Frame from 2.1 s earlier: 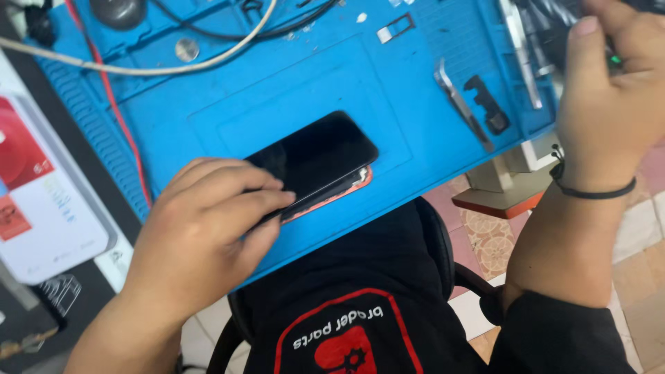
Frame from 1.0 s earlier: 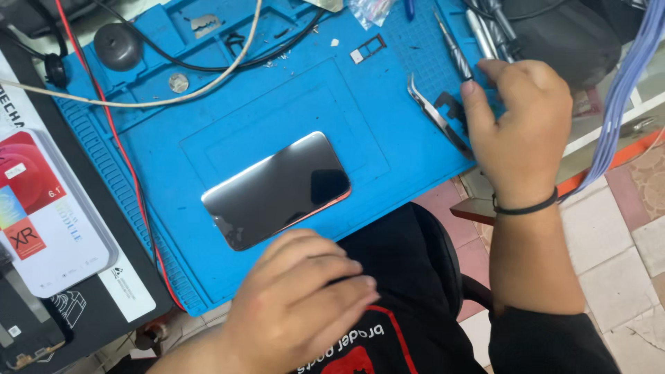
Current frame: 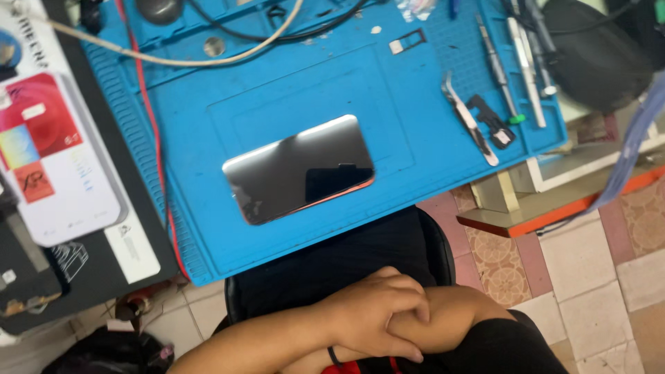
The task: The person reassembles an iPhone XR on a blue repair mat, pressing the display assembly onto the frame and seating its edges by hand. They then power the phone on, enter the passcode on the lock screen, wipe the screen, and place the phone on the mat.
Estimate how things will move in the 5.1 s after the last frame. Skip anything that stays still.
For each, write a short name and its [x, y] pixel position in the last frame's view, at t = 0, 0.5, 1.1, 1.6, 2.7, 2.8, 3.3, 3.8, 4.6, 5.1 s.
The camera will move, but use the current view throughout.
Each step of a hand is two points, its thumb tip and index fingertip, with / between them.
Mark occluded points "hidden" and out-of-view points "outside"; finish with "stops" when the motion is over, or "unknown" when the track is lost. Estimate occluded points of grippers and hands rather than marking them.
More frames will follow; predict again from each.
coral iPhone XR: [299, 169] [299, 169] [299, 169] [299, 169] [281, 149] [281, 148] [280, 140] stops
left hand: [415, 365]/[418, 325] [407, 341]/[394, 314] [397, 335]/[380, 314] [326, 249]/[323, 243] [238, 183]/[264, 172] [234, 179]/[261, 169] [232, 177]/[256, 168] [229, 177]/[254, 169] [227, 170]/[251, 164] [225, 172]/[248, 166]
right hand: [290, 359]/[283, 343] [269, 365]/[263, 345] [262, 367]/[257, 341] [261, 362]/[234, 315] [317, 175]/[273, 93] [321, 171]/[280, 86] [332, 154]/[360, 116] [315, 172]/[333, 124] [316, 155]/[347, 110] [302, 164]/[335, 106]

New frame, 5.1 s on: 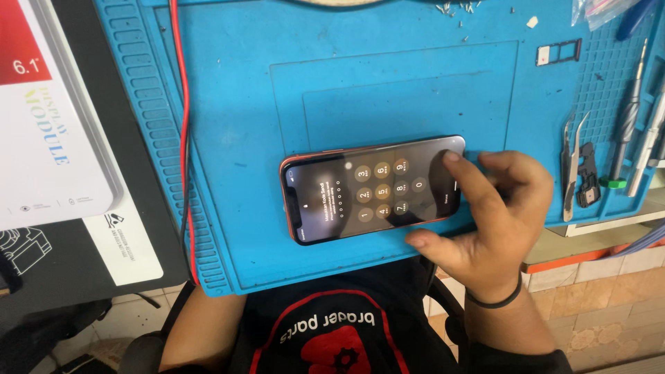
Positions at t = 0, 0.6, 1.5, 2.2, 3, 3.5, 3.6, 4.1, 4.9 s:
coral iPhone XR: [374, 190] [374, 190] [384, 204] [371, 250] [405, 301] [412, 305] [412, 304] [415, 305] [421, 310]
left hand: [246, 158]/[270, 147] [248, 161]/[268, 150] outside/[337, 255] [393, 348]/[284, 196] outside/[344, 345] outside/[362, 340] outside/[361, 330] outside/[375, 329] outside/[392, 342]
right hand: [407, 237]/[463, 164] [428, 231]/[446, 122] [447, 276]/[417, 173] [408, 352]/[407, 212] [432, 367]/[421, 288] outside/[427, 296] [441, 373]/[429, 297] [447, 373]/[437, 297] outside/[442, 300]

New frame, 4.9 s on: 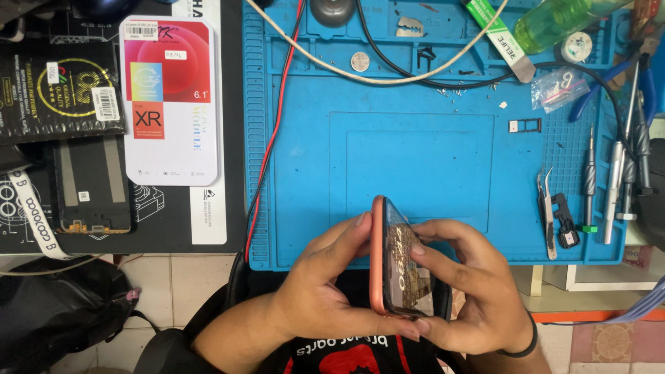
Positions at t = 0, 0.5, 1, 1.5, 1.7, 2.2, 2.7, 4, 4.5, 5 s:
coral iPhone XR: [400, 260] [397, 259] [392, 255] [394, 258] [393, 256] [392, 258] [388, 263] [385, 258] [380, 247] [370, 225]
left hand: [406, 335]/[369, 220] [403, 333]/[367, 218] [397, 330]/[363, 210] [395, 335]/[359, 214] [396, 331]/[361, 213] [394, 331]/[361, 219] [390, 338]/[361, 223] [387, 330]/[361, 215] [387, 318]/[356, 202] [373, 270]/[372, 212]
right hand: [418, 326]/[414, 249] [410, 330]/[409, 251] [406, 326]/[404, 252] [405, 324]/[404, 251] [404, 324]/[403, 250] [398, 328]/[400, 255] [396, 331]/[397, 258] [395, 329]/[393, 256] [389, 319]/[390, 247] [362, 278]/[377, 216]

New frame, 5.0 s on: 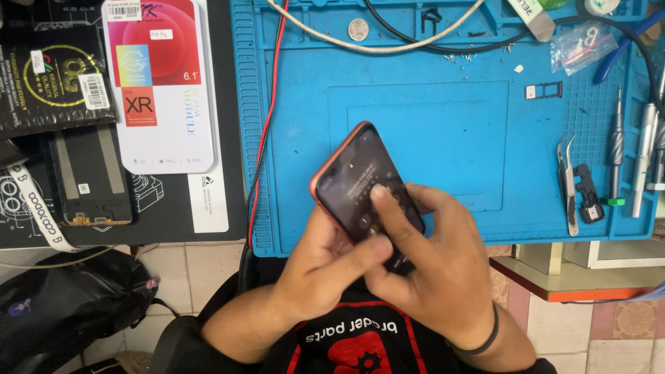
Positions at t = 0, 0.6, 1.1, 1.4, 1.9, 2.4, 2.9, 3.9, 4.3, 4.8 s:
coral iPhone XR: [372, 199] [344, 215] [351, 232] [352, 233] [359, 240] [366, 244] [370, 245] [356, 219] [346, 210] [337, 191]
left hand: [377, 246]/[374, 185] [340, 204]/[333, 176] [344, 215]/[344, 180] [346, 215]/[347, 183] [356, 222]/[356, 194] [363, 228]/[362, 199] [366, 229]/[365, 204] [349, 201]/[351, 180] [337, 193]/[338, 165] [316, 180]/[318, 156]
right hand: [366, 256]/[379, 188] [389, 247]/[389, 206] [397, 268]/[412, 278] [399, 268]/[408, 278] [406, 257]/[407, 268] [414, 245]/[411, 253] [420, 247]/[413, 255] [403, 259]/[412, 272] [402, 275]/[409, 286] [405, 286]/[398, 267]

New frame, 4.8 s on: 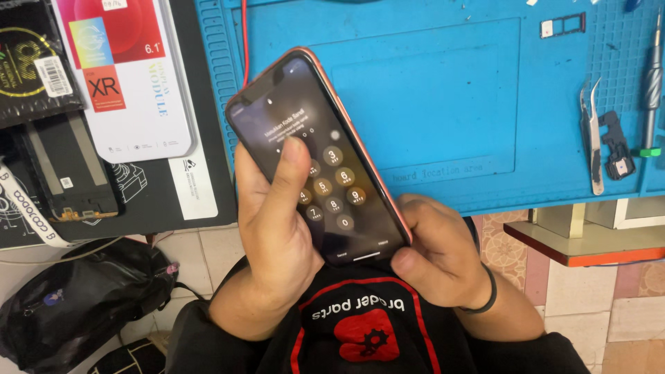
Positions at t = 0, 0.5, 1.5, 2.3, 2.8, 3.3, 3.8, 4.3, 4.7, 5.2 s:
coral iPhone XR: [317, 161] [389, 193] [364, 212] [412, 253] [386, 180] [378, 196] [352, 200] [362, 218] [348, 190] [374, 194]
left hand: [289, 149]/[292, 122] [334, 221]/[338, 176] [366, 212]/[367, 171] [379, 272]/[401, 218] [378, 209]/[374, 105] [406, 258]/[375, 110] [381, 264]/[348, 117] [395, 270]/[363, 140] [389, 245]/[332, 113] [402, 253]/[366, 116]
right hand: [400, 258]/[393, 238] [478, 145]/[467, 126] [399, 240]/[408, 247] [493, 321]/[482, 277] [434, 241]/[461, 239] [411, 193]/[465, 216] [383, 190]/[444, 215] [386, 175]/[439, 198] [406, 219]/[439, 225] [432, 244]/[471, 252]

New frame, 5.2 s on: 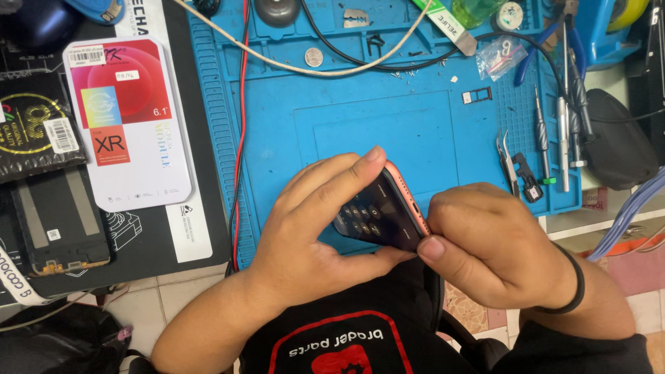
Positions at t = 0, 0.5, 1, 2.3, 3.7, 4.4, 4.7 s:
coral iPhone XR: [378, 211] [379, 180] [394, 169] [388, 208] [325, 171] [310, 172] [319, 178]
left hand: [401, 257]/[378, 155] [387, 231]/[331, 127] [359, 208]/[300, 123] [381, 199]/[377, 145] [336, 183]/[320, 140] [328, 168]/[288, 129] [343, 177]/[298, 132]
right hand: [423, 244]/[450, 249] [434, 184]/[425, 168] [463, 189]/[459, 160] [429, 178]/[435, 158] [388, 213]/[391, 165] [397, 221]/[419, 198] [409, 227]/[426, 206]

